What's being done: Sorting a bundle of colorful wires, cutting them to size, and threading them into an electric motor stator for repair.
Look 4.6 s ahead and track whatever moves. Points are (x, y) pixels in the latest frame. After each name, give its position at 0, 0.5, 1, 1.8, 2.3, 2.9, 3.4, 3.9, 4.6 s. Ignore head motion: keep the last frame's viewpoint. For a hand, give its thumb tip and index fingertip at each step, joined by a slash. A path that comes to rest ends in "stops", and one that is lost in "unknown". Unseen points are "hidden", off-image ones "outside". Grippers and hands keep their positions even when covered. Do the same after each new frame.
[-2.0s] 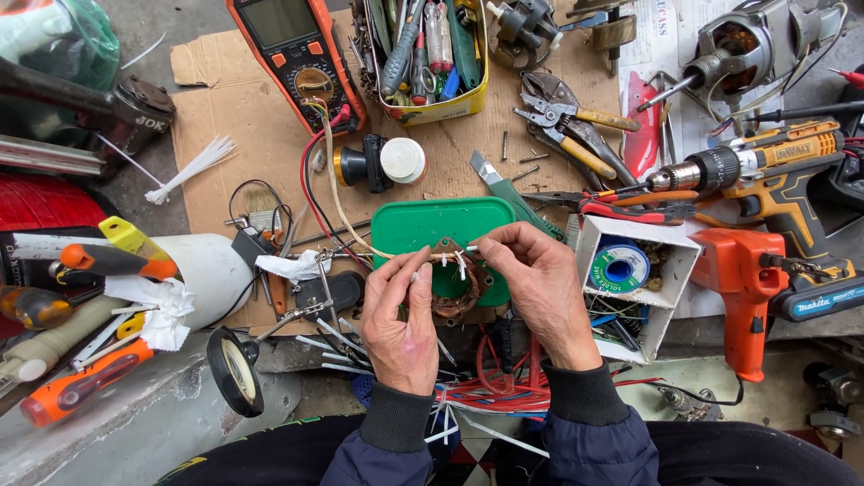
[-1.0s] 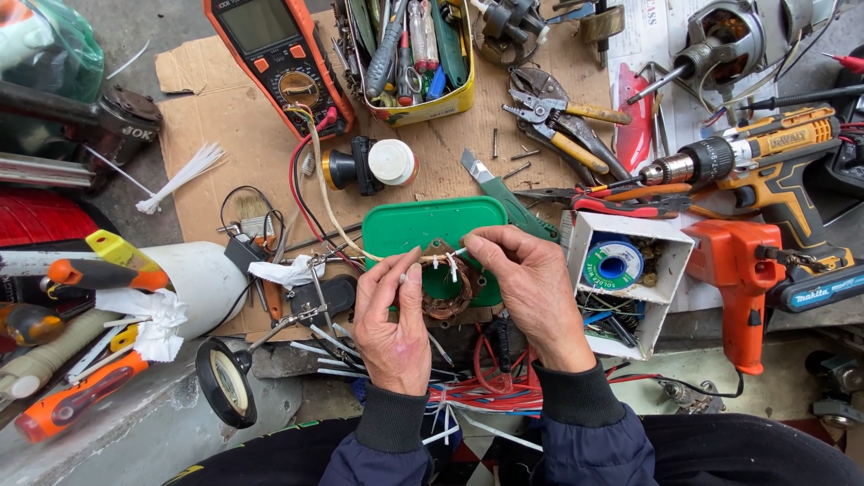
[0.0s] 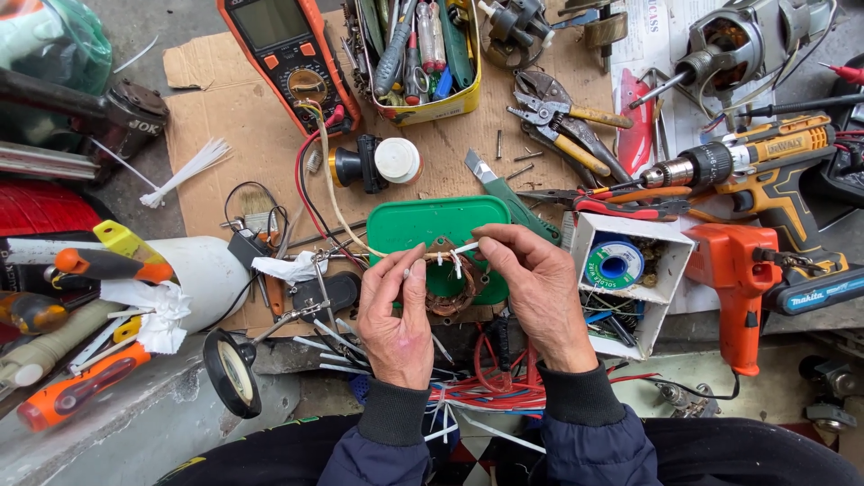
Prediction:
left hand: (419, 266)/(422, 246) (422, 266)/(420, 245) (463, 332)/(472, 315) (492, 361)/(499, 342) (466, 276)/(443, 244) (455, 259)/(441, 243) (451, 262)/(442, 245) (456, 263)/(445, 234) (450, 252)/(454, 236)
right hand: (486, 244)/(476, 231) (482, 255)/(481, 225) (469, 349)/(467, 333) (507, 354)/(509, 338) (505, 266)/(510, 265) (470, 244)/(463, 230) (465, 244)/(462, 235) (476, 249)/(470, 244) (471, 257)/(468, 257)

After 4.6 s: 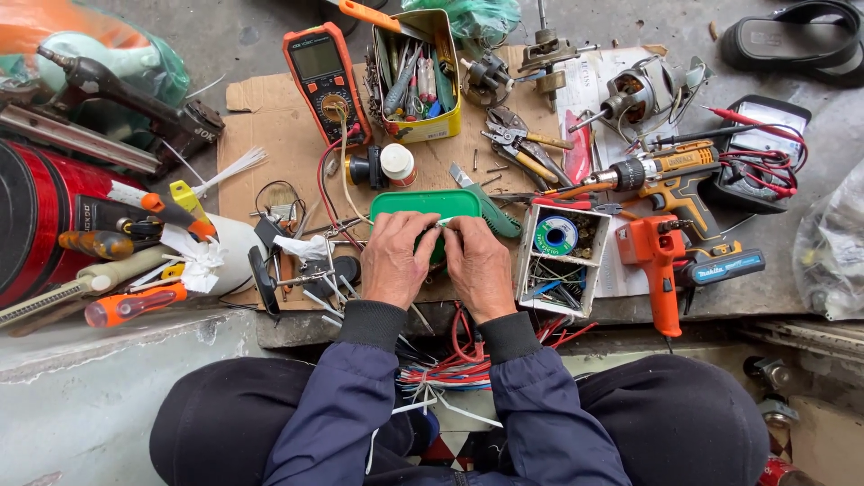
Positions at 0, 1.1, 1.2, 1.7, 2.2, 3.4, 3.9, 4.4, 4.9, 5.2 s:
left hand: (435, 231)/(437, 219) (440, 231)/(435, 215) (439, 230)/(435, 216) (436, 236)/(435, 214) (435, 240)/(436, 213) (435, 239)/(436, 212) (436, 241)/(436, 212) (437, 244)/(435, 213) stops
right hand: (449, 230)/(447, 231) (452, 224)/(452, 230) (453, 225)/(451, 232) (466, 228)/(469, 221) (464, 240)/(459, 224) (458, 236)/(456, 219) (462, 237)/(462, 218) (464, 238)/(463, 219) (456, 235)/(453, 214) (452, 229)/(449, 212)

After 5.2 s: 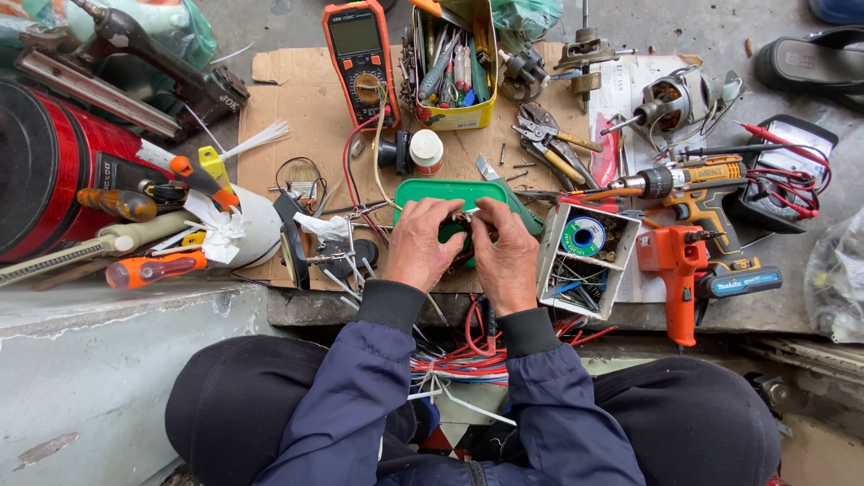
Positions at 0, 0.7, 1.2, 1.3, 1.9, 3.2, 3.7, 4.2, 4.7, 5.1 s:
bundle of colorful wire sleeves: (452, 367) (452, 367) (452, 367) (460, 377) (456, 391) (390, 400) (412, 414) (389, 382) (375, 379) (395, 365)
left hand: (460, 238)/(462, 202) (406, 283)/(411, 260) (429, 313)/(436, 308) (435, 317)/(449, 319) (358, 351)/(384, 346) (371, 364)/(328, 286) (376, 330)/(376, 282) (410, 338)/(394, 306) (406, 352)/(392, 314) (421, 341)/(393, 311)
right hand: (479, 218)/(478, 201) (477, 222)/(478, 218) (521, 295)/(514, 295) (515, 309)/(508, 315) (456, 374)/(451, 361) (435, 470)/(439, 438) (442, 411)/(440, 356) (559, 389)/(537, 379) (466, 434)/(466, 422) (504, 401)/(505, 386)

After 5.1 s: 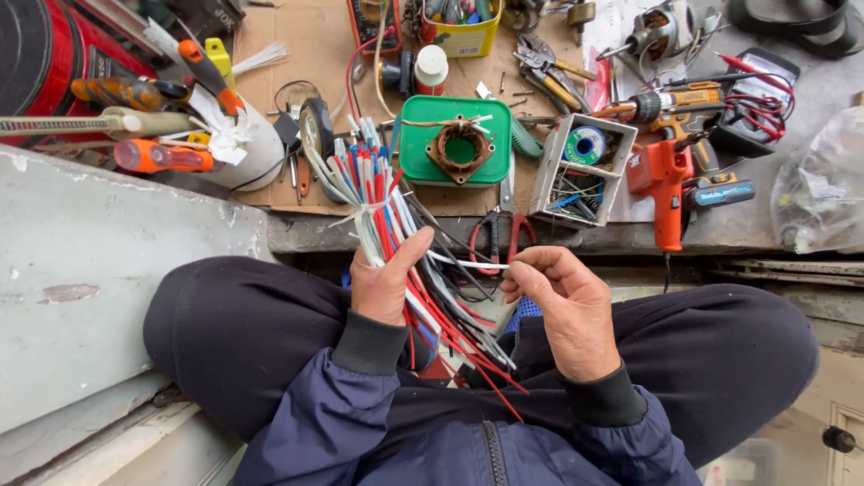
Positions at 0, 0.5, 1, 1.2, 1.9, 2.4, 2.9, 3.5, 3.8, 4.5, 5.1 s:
bundle of colorful wire sleeves: (405, 257) (431, 302) (436, 319) (440, 317) (446, 334) stops
red-handled scissors: (504, 209) (504, 209) (504, 209) (504, 209) (504, 209) (500, 218) (516, 266) (518, 292) (501, 297) (503, 294) (509, 289)
short white insulating sleeve: (497, 266) (500, 270) (487, 274) (487, 260) (477, 234) (471, 226) (466, 228) (466, 224) (469, 227) (479, 241) (483, 239)
left hand: (428, 238)/(398, 218) (436, 265)/(423, 262) (452, 258)/(421, 274) (442, 276)/(391, 269) (472, 249)/(472, 249) (467, 242)/(469, 240) (461, 244)/(464, 243) (462, 241)/(464, 239) (463, 244)/(465, 245) (470, 257)/(470, 258) (489, 257)/(467, 224)
right hand: (515, 268)/(514, 259) (500, 275)/(499, 268) (493, 272)/(481, 274) (489, 262)/(484, 257) (517, 238)/(518, 234) (493, 257)/(523, 244) (515, 301)/(522, 310) (504, 323)/(531, 313) (489, 328)/(520, 312) (490, 323)/(521, 313) (490, 320)/(522, 309)

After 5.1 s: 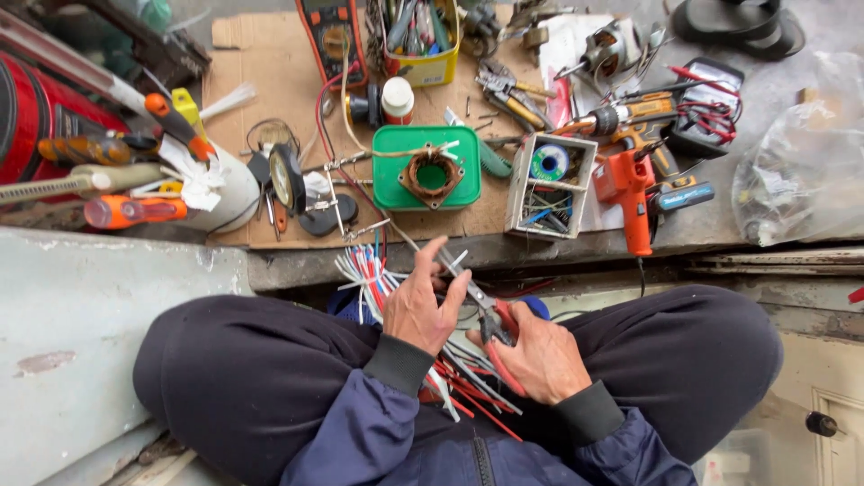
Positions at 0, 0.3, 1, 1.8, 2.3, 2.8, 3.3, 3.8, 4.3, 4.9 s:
red-handled scissors: (486, 308) (483, 311) (482, 314) (462, 259) stops
copper-wound motor stator: (431, 175) (431, 175) (431, 175) (431, 175) (432, 173) (431, 179) (427, 176) (427, 175) (421, 166) (420, 162)
short white insulating sleeve: (458, 259) hidden hidden hidden (450, 153) (439, 152) (437, 155) (437, 154) (444, 152) (448, 157)
left hand: (465, 277)/(440, 245) (456, 271)/(451, 266) (448, 269)/(446, 268) (449, 233)/(455, 223) (433, 168)/(426, 152) (428, 161)/(422, 154) (430, 159)/(426, 156) (430, 160)/(426, 157) (441, 158)/(436, 149) (445, 158)/(444, 155)
right hand: (471, 339)/(502, 324) (470, 345)/(504, 317) (469, 344)/(507, 329) (458, 222)/(457, 208) (466, 155)/(468, 150) (448, 156)/(451, 151) (448, 158)/(452, 153) (447, 156)/(451, 153) (454, 149)/(455, 151) (456, 157)/(453, 157)

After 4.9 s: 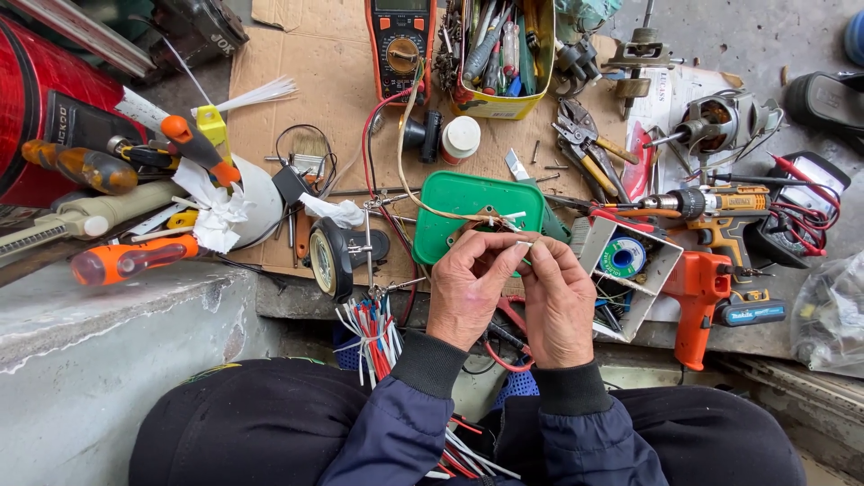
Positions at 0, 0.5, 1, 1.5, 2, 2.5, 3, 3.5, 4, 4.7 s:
short white insulating sleeve: (527, 244) (517, 233) stops
left hand: (525, 249)/(523, 242) (479, 227)/(474, 210) (474, 228)/(470, 214) (475, 229)/(472, 216) (488, 235)/(480, 216) (497, 236)/(491, 213) stops
right hand: (537, 246)/(532, 241) (528, 240)/(534, 237) (528, 234)/(534, 233) stops

